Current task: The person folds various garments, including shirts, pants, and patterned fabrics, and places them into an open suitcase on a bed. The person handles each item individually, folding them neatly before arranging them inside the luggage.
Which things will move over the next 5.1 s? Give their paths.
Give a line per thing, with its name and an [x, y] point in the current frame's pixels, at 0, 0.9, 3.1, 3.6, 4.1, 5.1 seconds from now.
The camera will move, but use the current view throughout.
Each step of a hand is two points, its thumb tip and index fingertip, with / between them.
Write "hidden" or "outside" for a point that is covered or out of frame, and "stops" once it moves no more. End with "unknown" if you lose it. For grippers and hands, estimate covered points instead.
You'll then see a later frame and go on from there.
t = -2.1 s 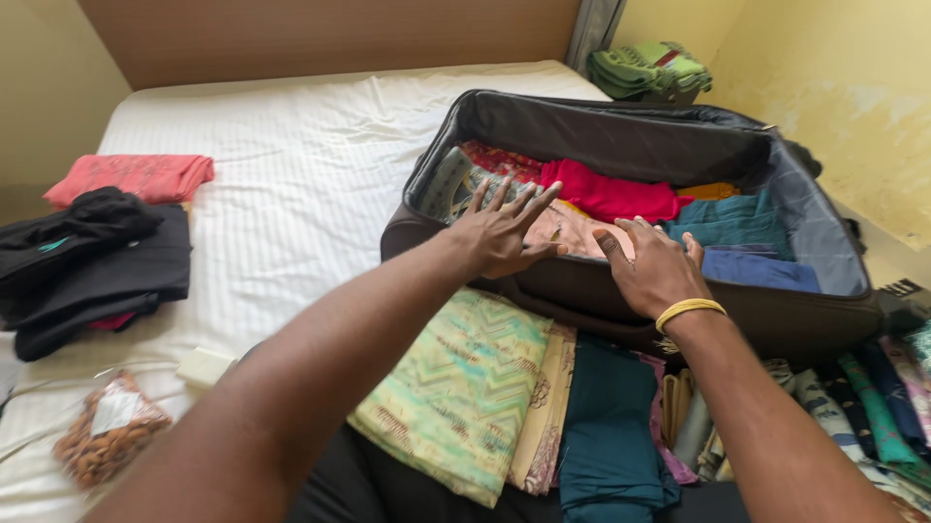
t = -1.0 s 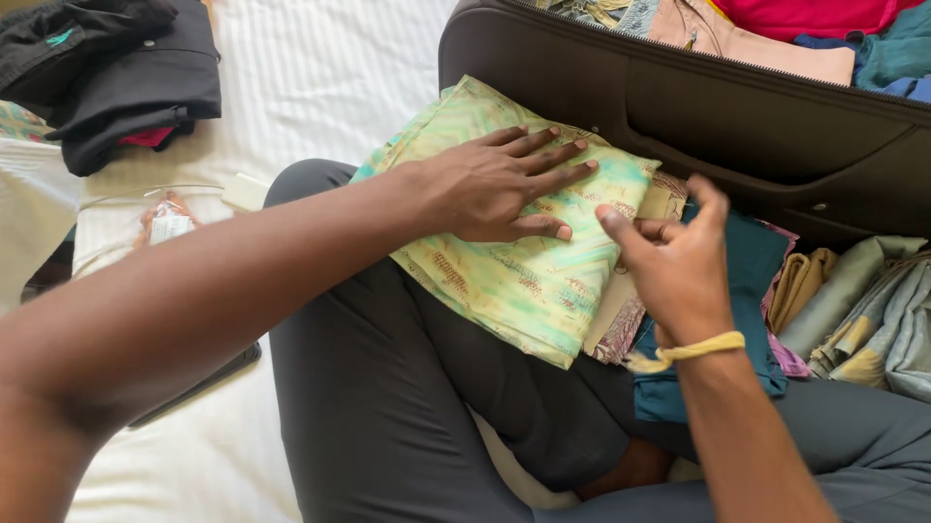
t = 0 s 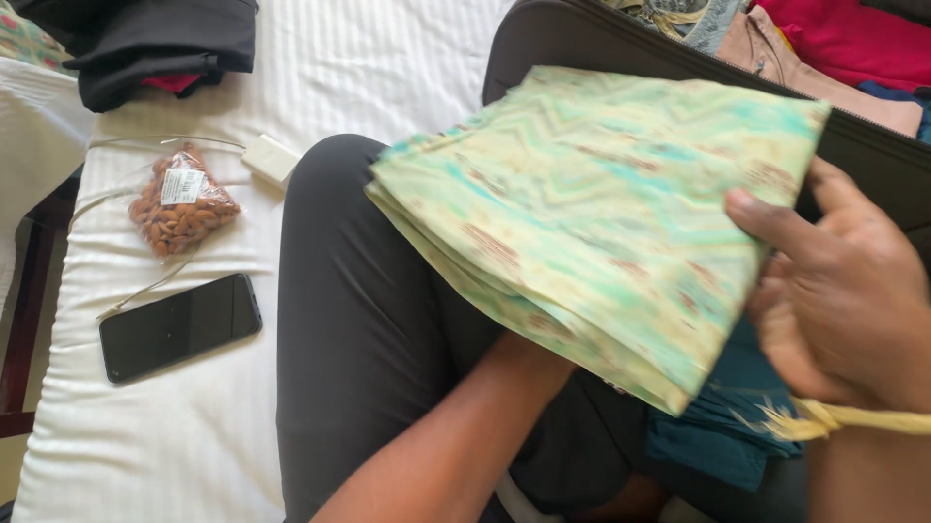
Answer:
green zigzag patterned fabric: [611, 225] [693, 281] hidden [897, 226] outside [915, 100]
left hand: [697, 292]/[694, 255] [491, 139]/[631, 140] unknown
right hand: [745, 201]/[752, 155] [819, 300]/[835, 262] unknown

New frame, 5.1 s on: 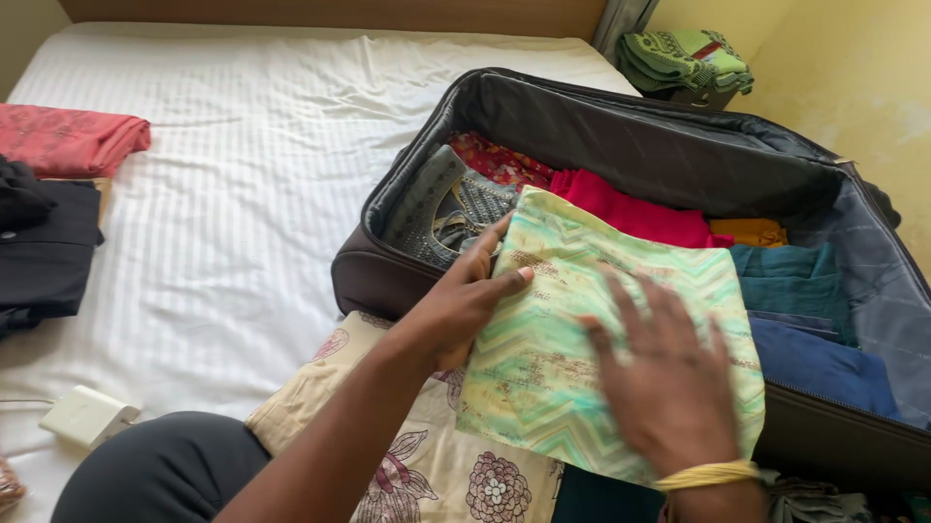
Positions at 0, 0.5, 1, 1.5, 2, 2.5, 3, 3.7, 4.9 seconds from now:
green zigzag patterned fabric: [611, 337] [612, 347] [638, 250] [557, 177] [539, 198] [533, 194] [533, 197] [521, 186] [515, 189]
left hand: [534, 272]/[519, 215] [547, 336]/[519, 242] [563, 181]/[562, 171] [509, 162]/[497, 141] [481, 181]/[489, 142] [502, 191]/[486, 146] [512, 190]/[508, 141] [544, 243]/[539, 179] [543, 268]/[532, 203]
right hand: [588, 323]/[608, 264] [731, 341]/[726, 370] [751, 273]/[735, 243] [619, 195]/[623, 177] [567, 229]/[604, 188] [551, 242]/[582, 193] [542, 247]/[576, 201] [554, 215]/[577, 182] [563, 237]/[567, 219]

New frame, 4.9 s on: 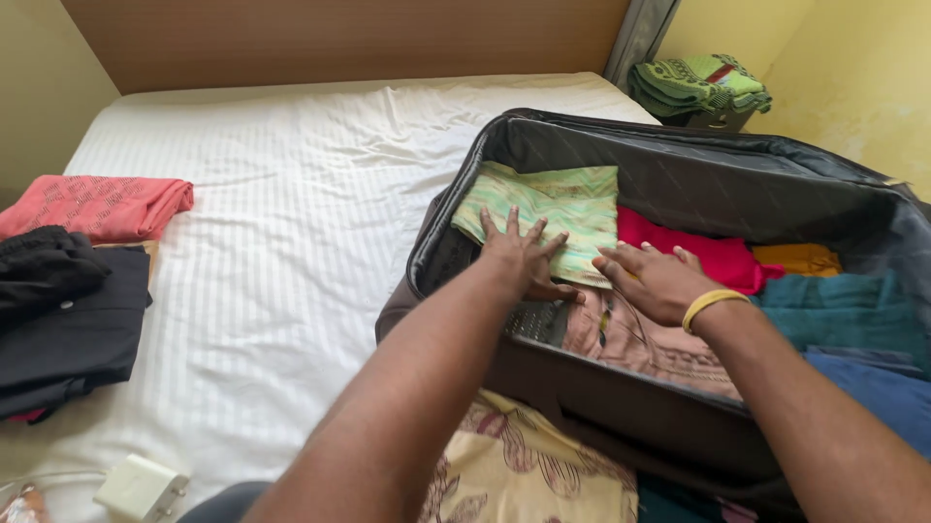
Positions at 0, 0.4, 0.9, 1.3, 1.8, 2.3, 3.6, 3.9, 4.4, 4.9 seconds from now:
cream floral garment: [531, 472] [531, 472] [531, 472] [497, 464] [508, 467] [543, 513] [604, 393] [653, 368] [655, 404] [636, 407]
left hand: [585, 303]/[566, 234] [566, 320]/[576, 294] [530, 448]/[563, 359] [443, 493]/[372, 427] [414, 465]/[373, 445] outside [576, 490]/[594, 463] [454, 360]/[508, 323] [550, 395]/[541, 347] [541, 397]/[530, 342]
right hand: [602, 269]/[604, 248] [617, 336]/[611, 303] outside/[554, 454] outside outside outside/[558, 510] outside/[759, 493] [925, 498]/[840, 409] [620, 426]/[677, 346] [780, 445]/[838, 368]

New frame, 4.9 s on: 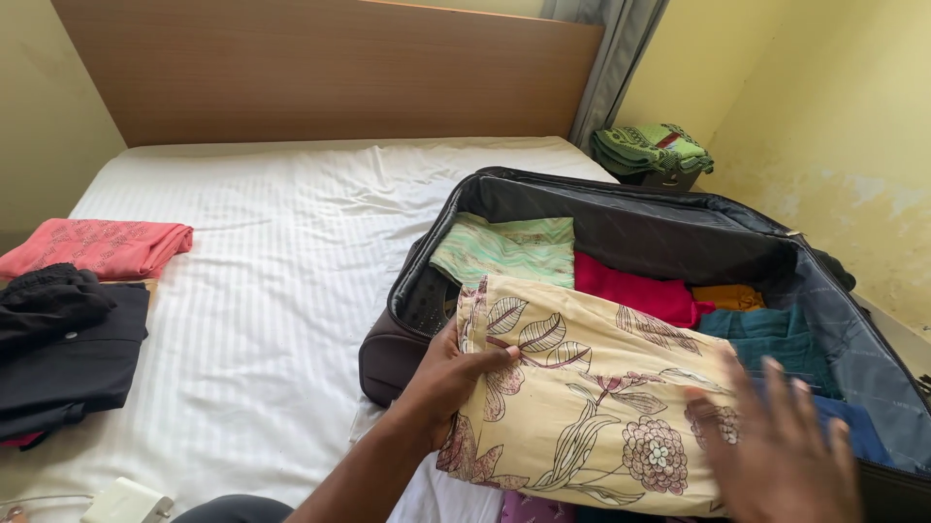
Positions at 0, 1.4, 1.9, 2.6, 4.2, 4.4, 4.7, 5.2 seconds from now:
cream floral garment: [596, 395] [617, 347] [604, 326] [593, 336] [664, 266] [698, 257] [705, 263] [659, 283]
left hand: [514, 352]/[507, 320] [511, 279]/[525, 266] [472, 224]/[501, 227] [498, 268]/[525, 289] [614, 233]/[625, 240] [620, 219]/[628, 236] [624, 234]/[617, 238] [618, 283]/[594, 240]
right hand: [688, 394]/[729, 341] [729, 345]/[713, 324] [777, 332]/[717, 340] [739, 338]/[734, 334] unknown

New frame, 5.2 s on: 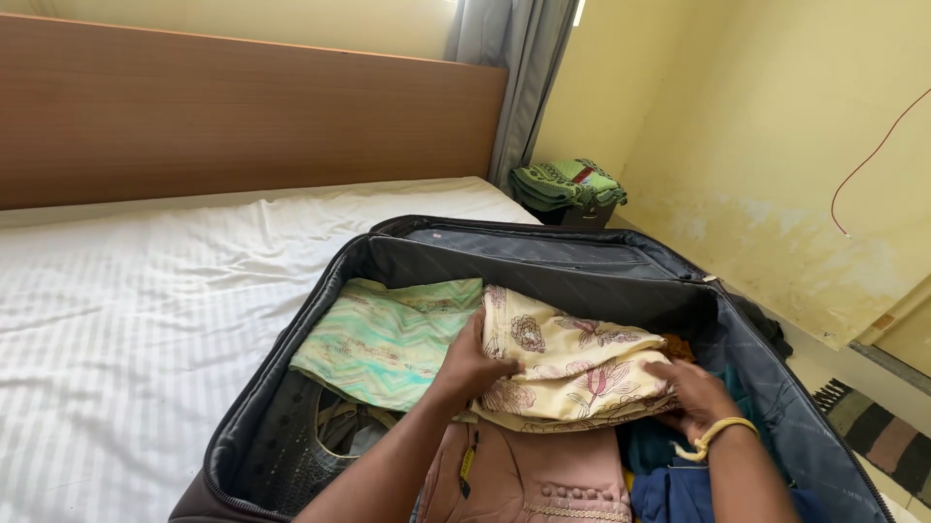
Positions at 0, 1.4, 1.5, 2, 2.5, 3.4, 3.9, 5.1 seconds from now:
left hand: [522, 366]/[493, 308] [545, 361]/[518, 347] [548, 363]/[524, 325] [548, 378]/[514, 323] [550, 363]/[498, 314] [545, 385]/[518, 327] [555, 398]/[504, 319] [516, 338]/[508, 335]
right hand: [651, 357]/[648, 358] [581, 394]/[599, 357] [578, 391]/[597, 354] [580, 374]/[604, 348] [639, 368]/[649, 379] [578, 364]/[597, 357] [597, 370]/[628, 347] [575, 376]/[613, 345]

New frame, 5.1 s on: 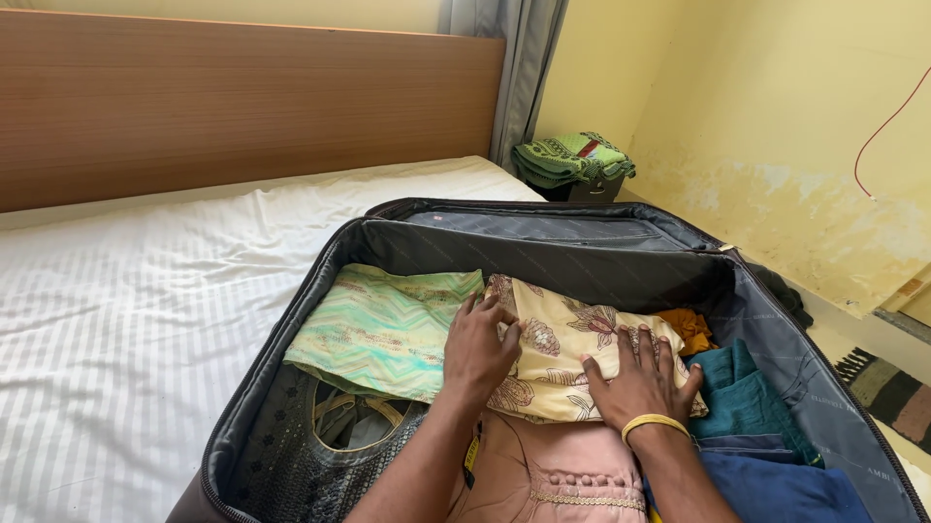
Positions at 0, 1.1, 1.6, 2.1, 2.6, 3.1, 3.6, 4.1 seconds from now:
left hand: [521, 325]/[512, 321] [553, 349]/[537, 310] [558, 381]/[533, 319] [490, 473]/[459, 395] outside/[419, 464] outside outside outside
right hand: [586, 361]/[626, 327] [574, 351]/[607, 311] [607, 359]/[647, 330] [584, 439]/[611, 417] outside outside outside outside

